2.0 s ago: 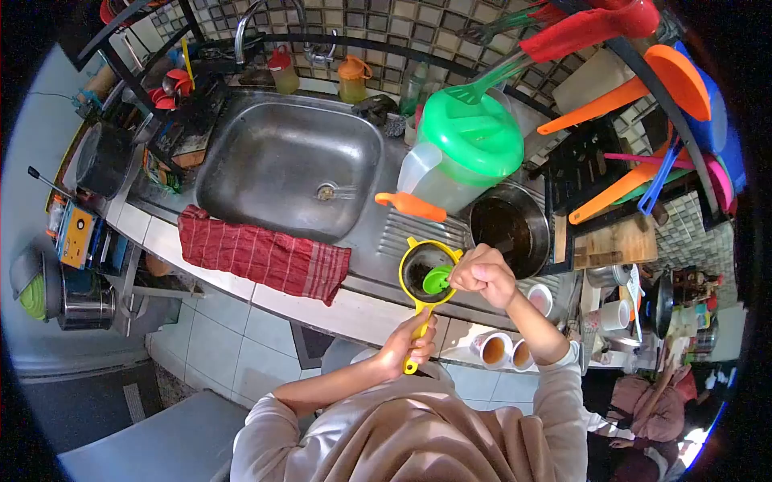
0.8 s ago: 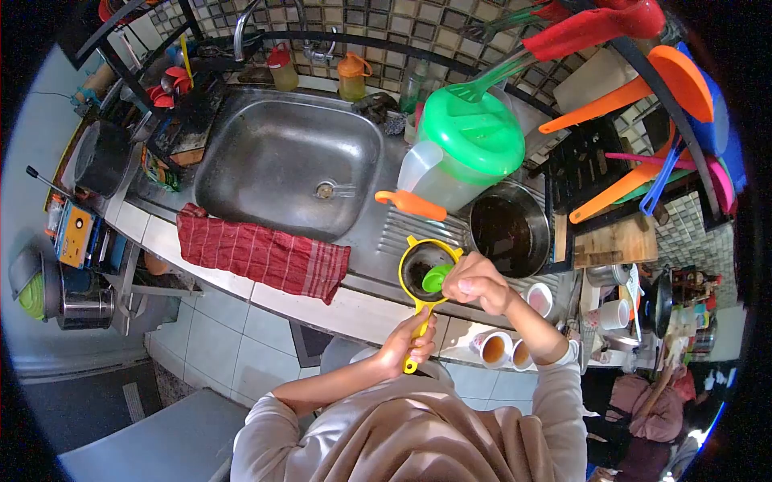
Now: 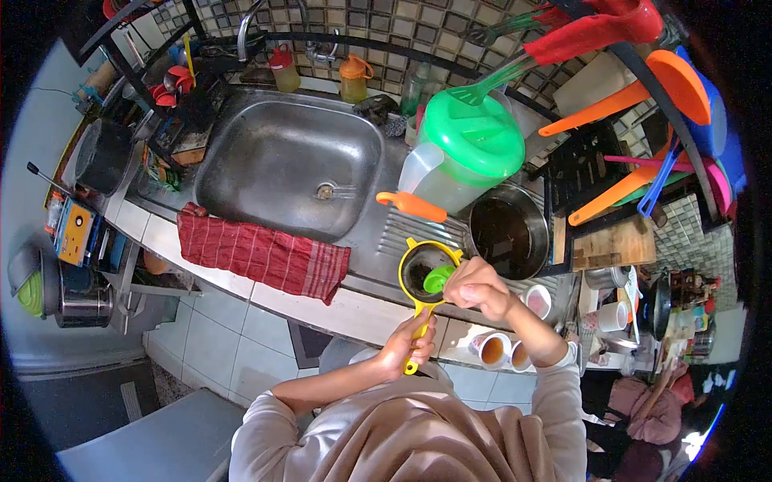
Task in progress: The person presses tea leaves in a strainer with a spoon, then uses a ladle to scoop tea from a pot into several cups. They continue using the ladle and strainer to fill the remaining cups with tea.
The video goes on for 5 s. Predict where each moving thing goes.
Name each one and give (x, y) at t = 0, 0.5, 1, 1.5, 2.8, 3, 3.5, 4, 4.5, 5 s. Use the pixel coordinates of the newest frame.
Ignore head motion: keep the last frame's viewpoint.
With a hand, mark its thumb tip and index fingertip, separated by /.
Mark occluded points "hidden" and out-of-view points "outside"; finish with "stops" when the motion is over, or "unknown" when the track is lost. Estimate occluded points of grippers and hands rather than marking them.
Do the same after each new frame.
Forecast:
small green plastic ladle: (439, 281) (434, 285) (430, 277) (434, 267) (422, 272) (423, 271) (424, 269) (438, 265) (431, 271) (443, 276)
right hand: (462, 291)/(473, 299) (464, 272)/(480, 290) (455, 242)/(455, 274) (479, 242)/(478, 273) (432, 245)/(449, 268) (426, 240)/(439, 263) (441, 227)/(440, 260) (470, 222)/(461, 256) (443, 277)/(456, 303) (479, 305)/(472, 329)

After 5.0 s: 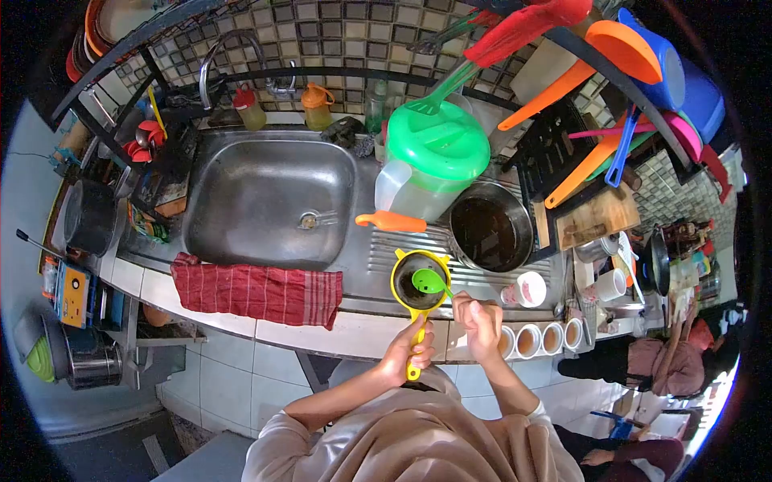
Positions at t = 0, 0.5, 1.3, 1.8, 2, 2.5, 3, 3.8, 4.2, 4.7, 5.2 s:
yellow tea strainer: (421, 287) (420, 286) (420, 285) (422, 285) (425, 283) (434, 277) (433, 274) (438, 272) (431, 278) (421, 285) (421, 285)
small green plastic ladle: (432, 283) (426, 276) (429, 270) (436, 278) (439, 282) (445, 284) (441, 281) (448, 273) (444, 277) (431, 281) (504, 251)
left hand: (419, 316)/(429, 332) (420, 316)/(427, 333) (421, 316)/(431, 331) (425, 316)/(434, 329) (431, 311)/(440, 331) (443, 309)/(456, 323) (444, 308)/(454, 322) (448, 309)/(458, 325) (442, 312)/(450, 329) (421, 317)/(429, 332) (423, 318)/(431, 332)
right hand: (471, 304)/(470, 328) (468, 278)/(472, 309) (439, 268)/(446, 297) (449, 293)/(454, 318) (461, 319)/(456, 330) (494, 332)/(479, 347) (498, 335)/(488, 349) (507, 327)/(494, 344) (498, 323)/(489, 342) (460, 337)/(455, 345) (549, 280)/(537, 292)

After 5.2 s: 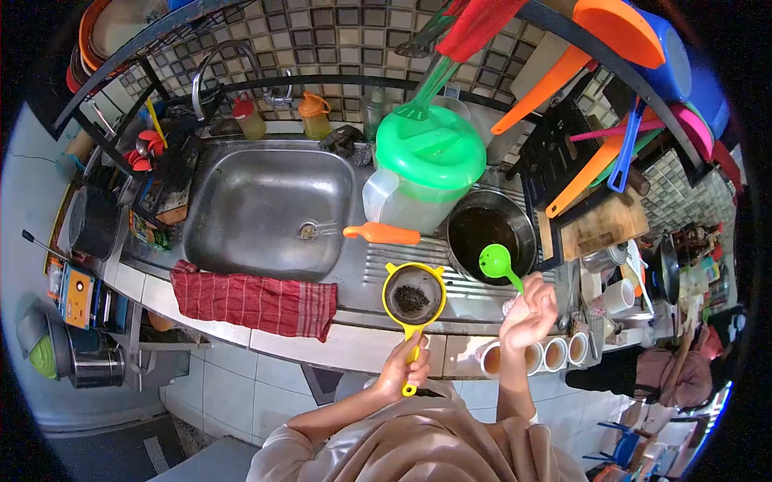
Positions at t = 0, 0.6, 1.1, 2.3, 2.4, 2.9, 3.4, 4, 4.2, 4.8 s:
small green plastic ladle: (499, 264) (488, 272) (492, 263) (423, 284) (420, 289) (435, 281) (414, 297) stops
right hand: (548, 295)/(536, 309) (543, 274)/(536, 291) (568, 274)/(556, 288) (476, 395)/(475, 378) (464, 406)/(467, 383) (512, 378)/(497, 368) (467, 316)/(463, 334) (426, 281)/(439, 307) stops

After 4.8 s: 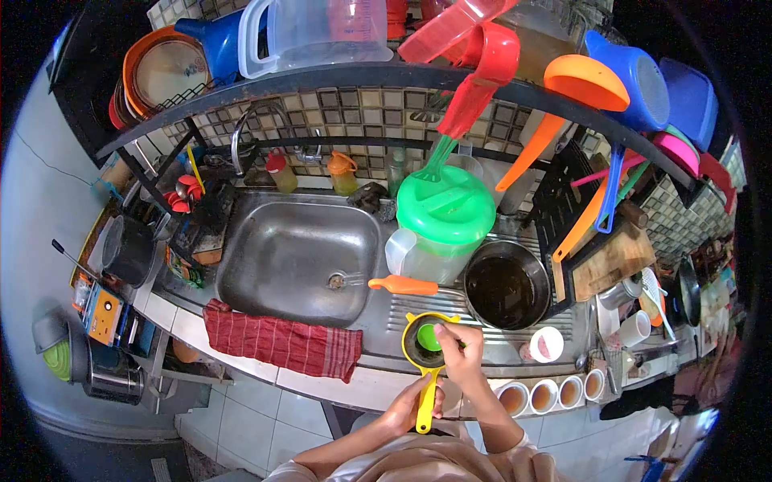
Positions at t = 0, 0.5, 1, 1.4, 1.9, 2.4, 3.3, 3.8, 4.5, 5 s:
small green plastic ladle: (429, 337) (427, 337) (427, 338) (430, 338) (429, 338) (437, 334) (441, 331) (440, 346) (435, 344) (434, 354)
left hand: (428, 373)/(440, 387) (428, 372)/(439, 386) (429, 372)/(438, 386) (429, 372)/(439, 386) (430, 372)/(439, 386) (428, 371)/(439, 387) (436, 389)/(441, 389) (427, 371)/(436, 384) stops
right hand: (436, 327)/(447, 347) (431, 328)/(446, 348) (429, 331)/(445, 350) (432, 337)/(446, 356) (428, 337)/(438, 352) (450, 348)/(451, 353) (420, 406)/(429, 400) (442, 417)/(445, 410) (427, 406)/(432, 405) (454, 405)/(458, 404)

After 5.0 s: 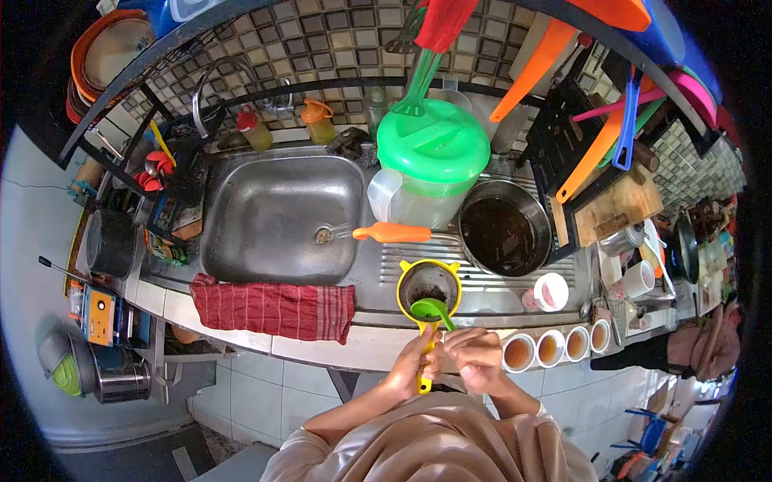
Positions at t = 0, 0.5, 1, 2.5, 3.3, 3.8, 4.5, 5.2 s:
small green plastic ladle: (433, 311) (438, 290) (425, 293) (427, 297) (428, 304) stops
right hand: (459, 369)/(464, 366) (490, 305)/(484, 327) (418, 270)/(435, 291) (416, 259)/(434, 281) (407, 256)/(427, 275) (414, 262)/(429, 280) (424, 256)/(436, 278) (425, 255)/(438, 277)

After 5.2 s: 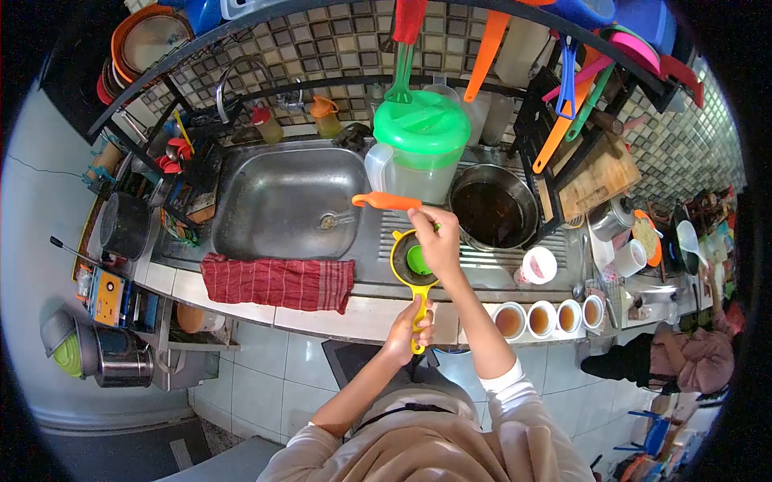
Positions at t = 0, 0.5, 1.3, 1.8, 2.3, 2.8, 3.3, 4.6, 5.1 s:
yellow tea strainer: (419, 264) (418, 264) (417, 264) (418, 264) (418, 265) (418, 264) (418, 264) (459, 246) (479, 207)
small green plastic ladle: (417, 258) (418, 258) (417, 257) (418, 256) (418, 257) (418, 256) (418, 257) (468, 230) (512, 200)
left hand: (417, 296)/(430, 308) (418, 296)/(429, 307) (417, 295)/(430, 307) (417, 296)/(430, 308) (417, 295)/(429, 307) (417, 295)/(430, 307) (416, 295)/(430, 308) (442, 287)/(444, 288) (467, 222)/(459, 220)
right hand: (411, 210)/(424, 232) (411, 209)/(422, 229) (411, 207)/(424, 229) (412, 206)/(426, 228) (413, 206)/(427, 229) (412, 209)/(419, 225) (413, 212)/(423, 233) (526, 252)/(523, 269) (543, 219)/(539, 233)

